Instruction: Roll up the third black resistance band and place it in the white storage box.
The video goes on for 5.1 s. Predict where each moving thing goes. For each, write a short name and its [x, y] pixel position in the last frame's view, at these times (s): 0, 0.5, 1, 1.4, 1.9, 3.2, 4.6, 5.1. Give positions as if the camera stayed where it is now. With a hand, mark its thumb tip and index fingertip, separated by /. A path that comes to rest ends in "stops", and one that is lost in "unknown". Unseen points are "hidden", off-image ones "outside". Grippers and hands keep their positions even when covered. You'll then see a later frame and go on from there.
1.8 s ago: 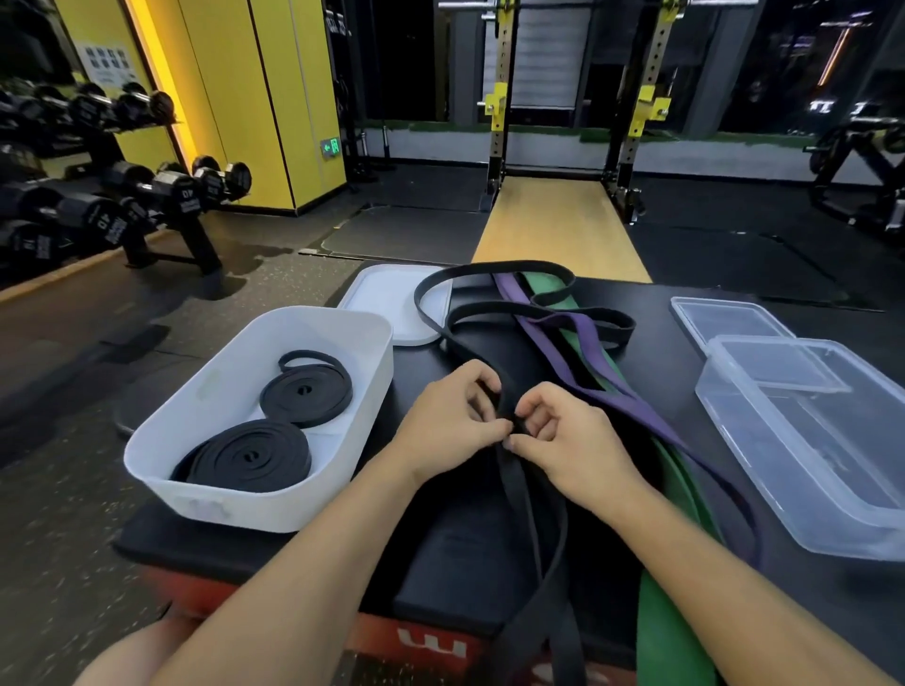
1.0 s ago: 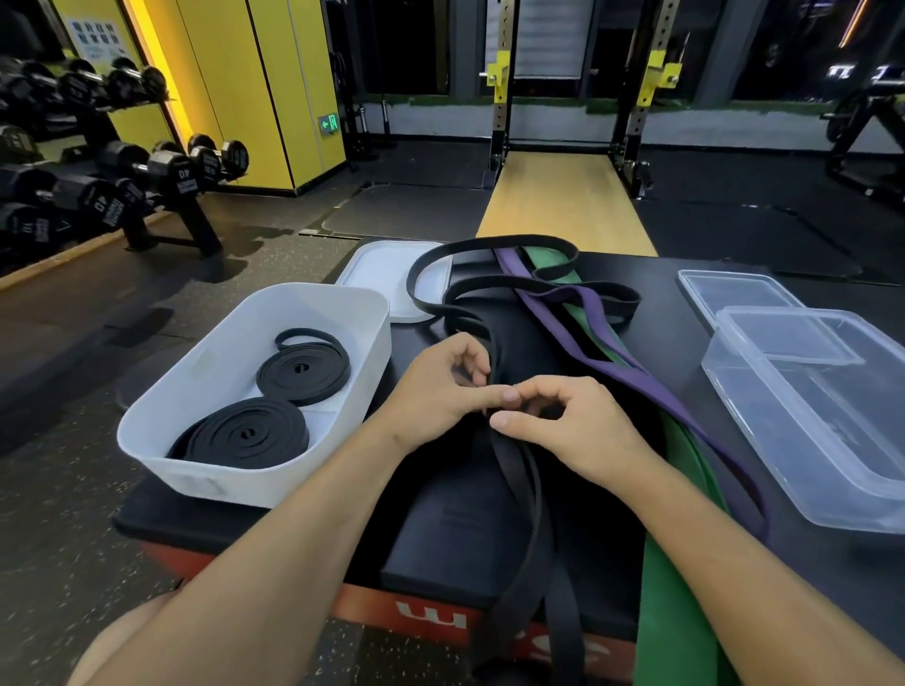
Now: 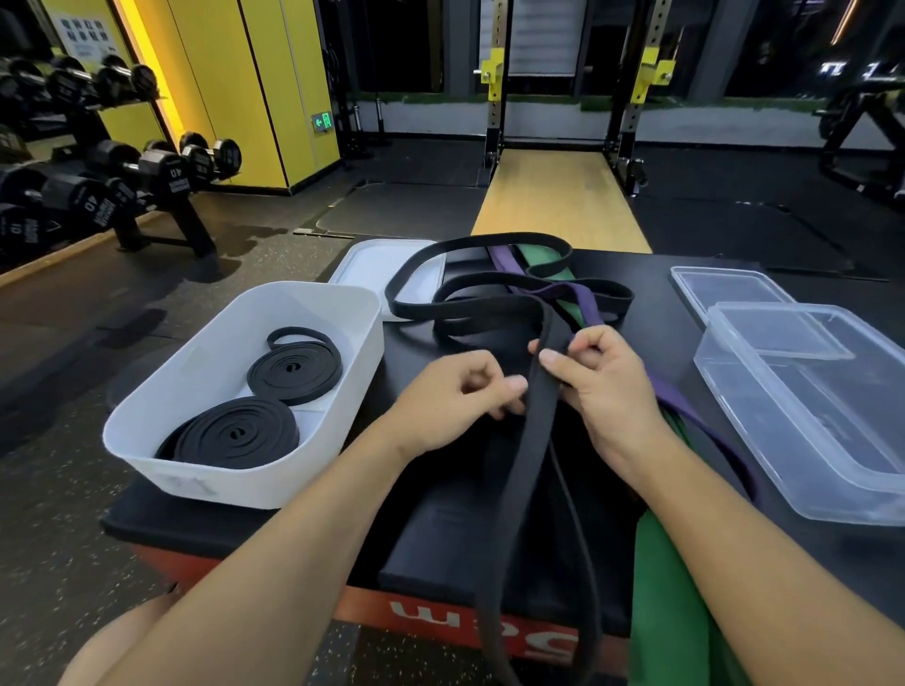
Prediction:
black resistance band: [544, 371] [508, 364] [492, 381] [510, 372] [503, 363] [516, 401] [505, 404] [514, 399]
left hand: [516, 379]/[496, 398] [516, 392]/[490, 382] [494, 363]/[495, 348] [501, 384]/[498, 383] [481, 382]/[491, 375] [527, 453]/[510, 433] [520, 461]/[505, 430] [499, 431]/[510, 419]
right hand: [540, 365]/[568, 357] [509, 371]/[516, 348] [470, 442]/[511, 427] [505, 413]/[498, 401] [480, 495]/[484, 419] [528, 453]/[508, 441] [521, 467]/[501, 420] [510, 442]/[502, 418]

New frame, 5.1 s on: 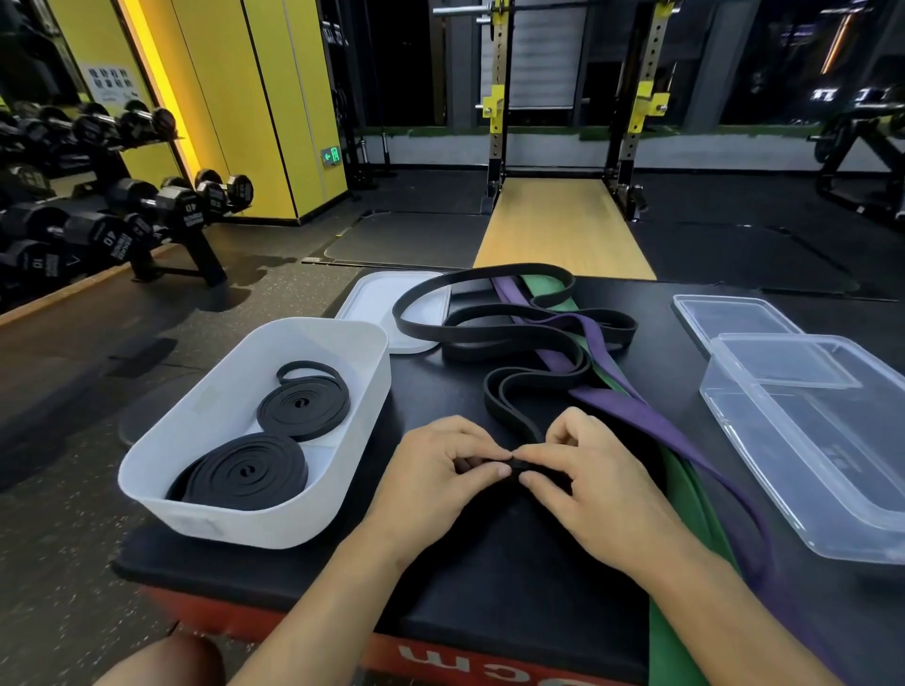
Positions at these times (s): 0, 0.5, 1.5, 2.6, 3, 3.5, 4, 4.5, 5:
black resistance band: [520, 436] [516, 441] [525, 453] [514, 461] [517, 461] [524, 459] [530, 463] [539, 468] [537, 473]
left hand: [507, 467]/[517, 456] [506, 478]/[504, 468] [505, 465]/[519, 458] [516, 487]/[501, 463] [513, 487]/[504, 465] [524, 481]/[512, 460] [520, 477]/[519, 457] [529, 475]/[525, 455] [530, 472]/[524, 459]
right hand: [517, 479]/[509, 455] [532, 483]/[518, 470] [529, 485]/[535, 452] [523, 486]/[516, 473] [519, 492]/[528, 479] [514, 497]/[530, 469] [526, 497]/[521, 448] [505, 503]/[517, 425] [500, 503]/[532, 476]

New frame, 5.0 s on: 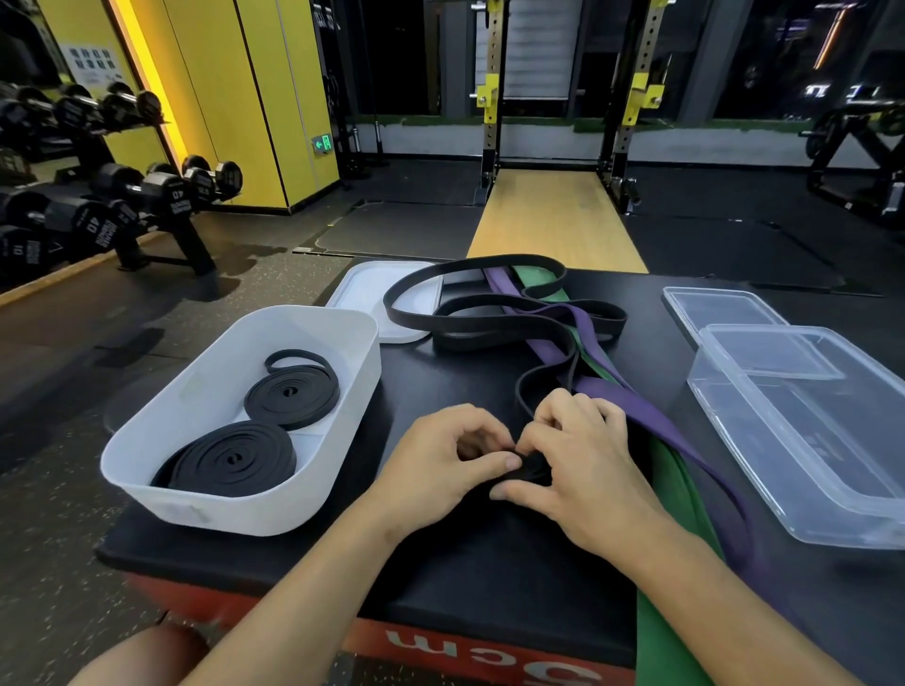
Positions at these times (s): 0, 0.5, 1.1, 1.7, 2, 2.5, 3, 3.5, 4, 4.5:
black resistance band: [526, 461] [514, 458] [514, 457] [518, 466] [517, 465] [512, 459] [511, 478] stops
left hand: [519, 460]/[512, 447] [524, 466]/[499, 434] [533, 469]/[491, 431] [519, 467]/[509, 442] [517, 462]/[512, 438] [512, 468]/[493, 433] [514, 474]/[509, 457] [514, 470]/[491, 446] [515, 474]/[502, 463] [512, 462]/[491, 461]
right hand: [489, 490]/[521, 464] [530, 483]/[505, 450] [539, 487]/[490, 429] [505, 498]/[512, 458] [481, 496]/[519, 459] [513, 491]/[493, 427] [465, 511]/[517, 465] [509, 505]/[481, 434] [463, 521]/[522, 466] [505, 515]/[487, 454]

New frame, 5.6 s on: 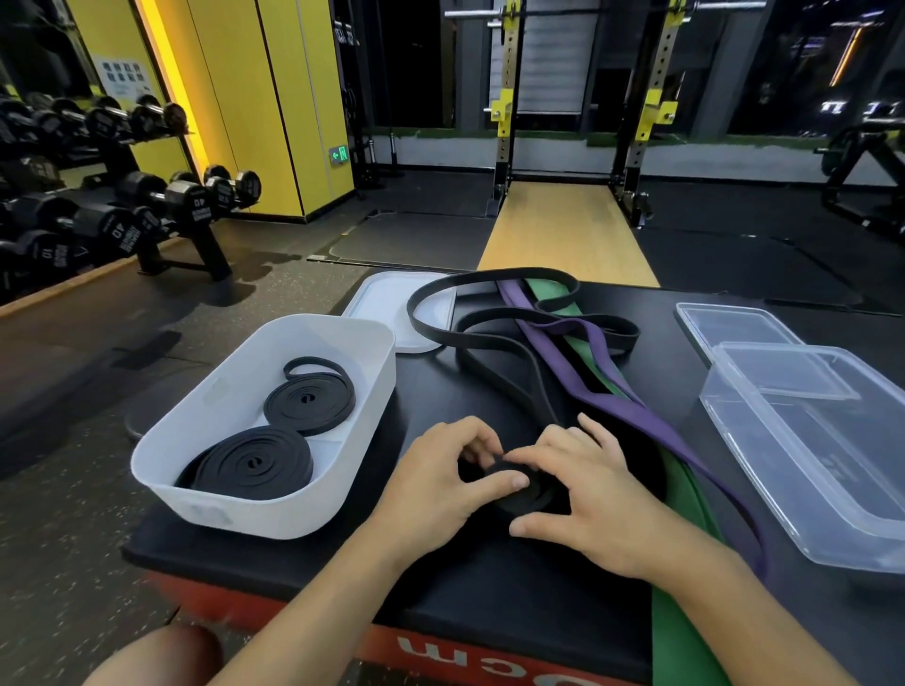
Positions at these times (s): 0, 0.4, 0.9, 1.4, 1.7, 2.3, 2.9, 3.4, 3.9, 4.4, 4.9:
left hand: [525, 481]/[502, 459] [534, 493]/[526, 456] [526, 489]/[503, 446] [519, 482]/[513, 458] [523, 485]/[512, 463] [521, 485]/[535, 466] [517, 485]/[532, 464] [533, 498]/[535, 464] [526, 491]/[533, 465] [527, 517]/[530, 480] [496, 498]/[533, 480]
right hand: [507, 525]/[495, 456] [475, 527]/[529, 476] [520, 526]/[499, 440] [474, 531]/[535, 475] [511, 544]/[520, 441] [524, 528]/[547, 478] [561, 508]/[558, 479] [562, 494]/[561, 502] [560, 495]/[545, 470] [551, 499]/[535, 469] [517, 503]/[499, 424]

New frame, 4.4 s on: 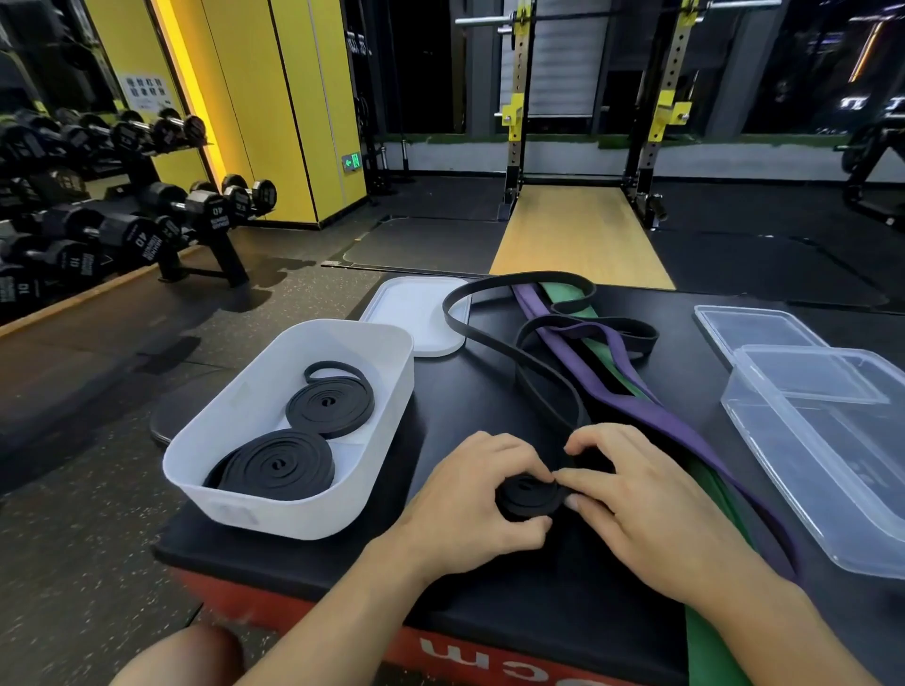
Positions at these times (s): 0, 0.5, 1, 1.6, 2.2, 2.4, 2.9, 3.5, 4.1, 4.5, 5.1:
black resistance band: [530, 494] [530, 481] [524, 478] [527, 478] [517, 469] [522, 473] [543, 481] [540, 472] [541, 484] [545, 488] [534, 489]
left hand: [548, 521]/[551, 484] [516, 502]/[554, 484] [536, 476]/[527, 457] [544, 484]/[547, 449] [544, 486]/[533, 427] [546, 494]/[537, 407] [536, 471]/[529, 452] [528, 479]/[534, 439] [538, 480]/[529, 452] [532, 490]/[539, 436] [548, 494]/[533, 460]
right hand: [572, 503]/[555, 473] [538, 507]/[518, 428] [506, 519]/[527, 461] [583, 505]/[573, 484] [565, 494]/[545, 457] [569, 503]/[521, 432] [543, 523]/[536, 459] [562, 514]/[544, 404] [529, 520]/[530, 454] [526, 546]/[530, 438] [509, 544]/[535, 459]

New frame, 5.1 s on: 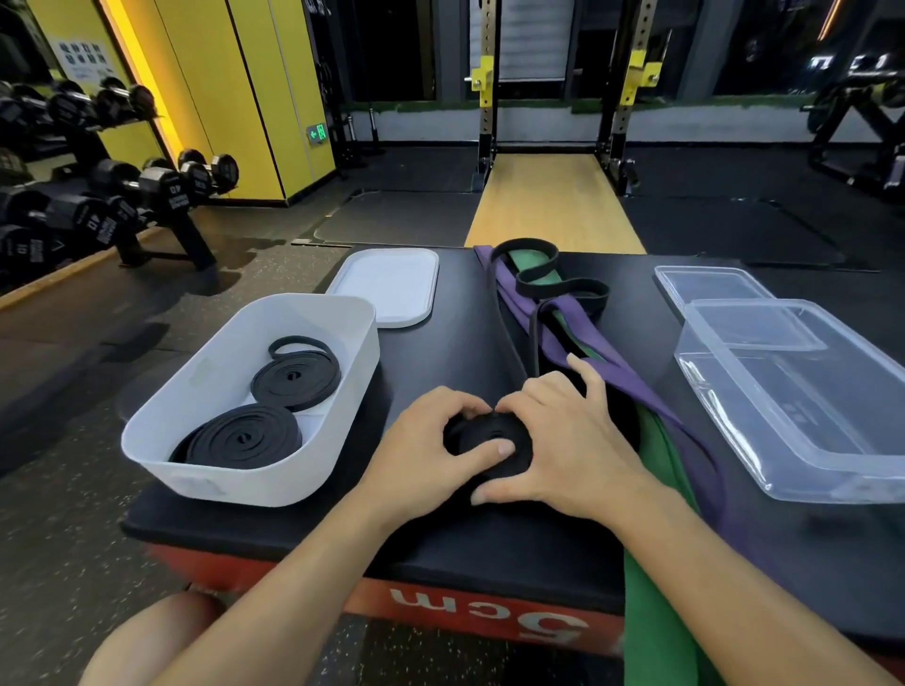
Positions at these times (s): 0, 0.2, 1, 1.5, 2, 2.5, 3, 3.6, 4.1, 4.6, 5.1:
left hand: [506, 446]/[493, 416] [508, 453]/[499, 411] [502, 431]/[495, 396] [502, 440]/[489, 387] [508, 431]/[493, 395] [497, 439]/[486, 390] [502, 432]/[490, 397] [501, 435]/[489, 388] [507, 444]/[498, 401] [507, 450]/[502, 410] [506, 453]/[488, 390]
right hand: [468, 493]/[496, 416] [462, 488]/[504, 421] [462, 474]/[493, 410] [485, 481]/[493, 399] [480, 469]/[496, 395] [499, 478]/[488, 388] [454, 478]/[498, 413] [487, 486]/[487, 386] [464, 502]/[486, 405] [513, 487]/[506, 401] [497, 497]/[484, 393]

